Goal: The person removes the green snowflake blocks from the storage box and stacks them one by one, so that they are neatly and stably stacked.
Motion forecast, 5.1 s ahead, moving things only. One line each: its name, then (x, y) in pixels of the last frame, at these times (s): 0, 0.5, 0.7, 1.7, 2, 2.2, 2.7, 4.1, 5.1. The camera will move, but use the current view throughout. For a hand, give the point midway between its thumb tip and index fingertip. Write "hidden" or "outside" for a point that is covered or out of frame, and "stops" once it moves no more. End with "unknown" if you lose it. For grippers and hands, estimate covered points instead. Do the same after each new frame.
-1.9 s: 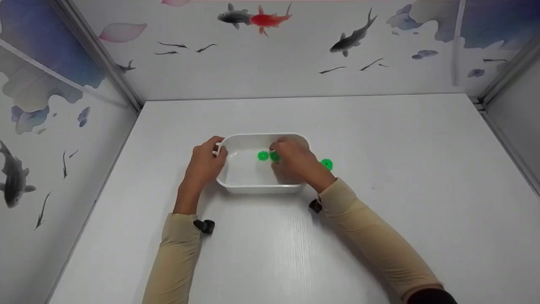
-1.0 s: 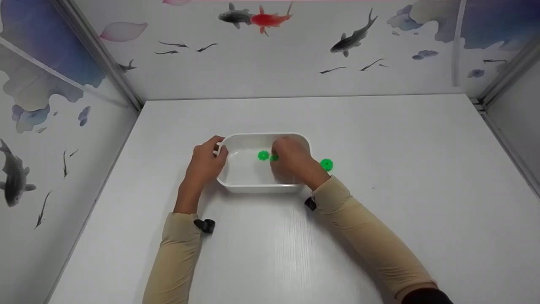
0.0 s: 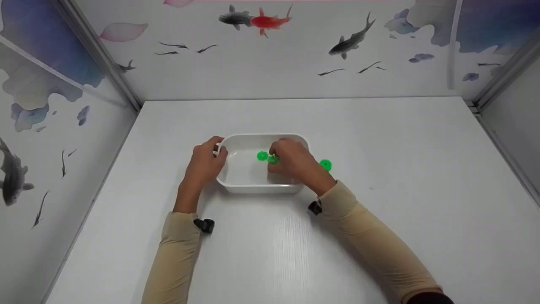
green snowflake block: (273, 159) (280, 153) (285, 153) (325, 148) (329, 149) (329, 155) (327, 162) stops
right hand: (276, 161) (282, 157) (287, 157) (326, 152) (329, 154) (328, 159) (327, 166) stops

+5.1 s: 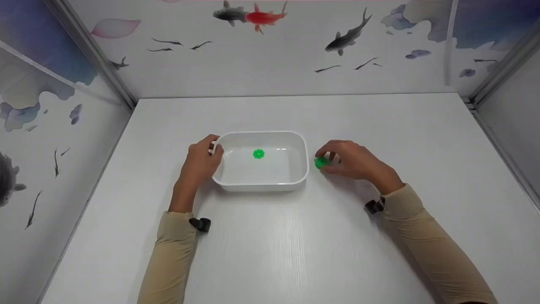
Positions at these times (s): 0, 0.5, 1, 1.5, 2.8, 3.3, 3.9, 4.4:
right hand: (323, 165) (321, 161) (316, 145) (299, 148) (266, 154) (263, 155) (263, 161) (265, 163)

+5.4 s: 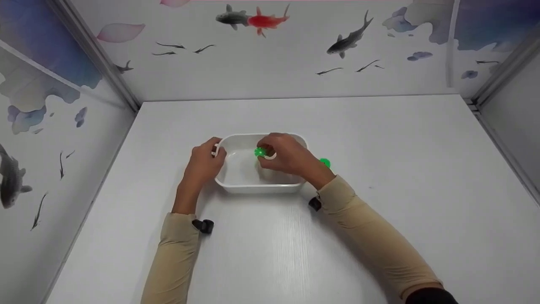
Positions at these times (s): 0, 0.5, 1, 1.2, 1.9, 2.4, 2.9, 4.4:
green snowflake block: (260, 152) (268, 152) (284, 151) (292, 150) (321, 151) (326, 157) (325, 161) (324, 164)
right hand: (263, 156) (272, 156) (288, 156) (295, 155) (323, 155) (328, 161) (327, 165) (325, 168)

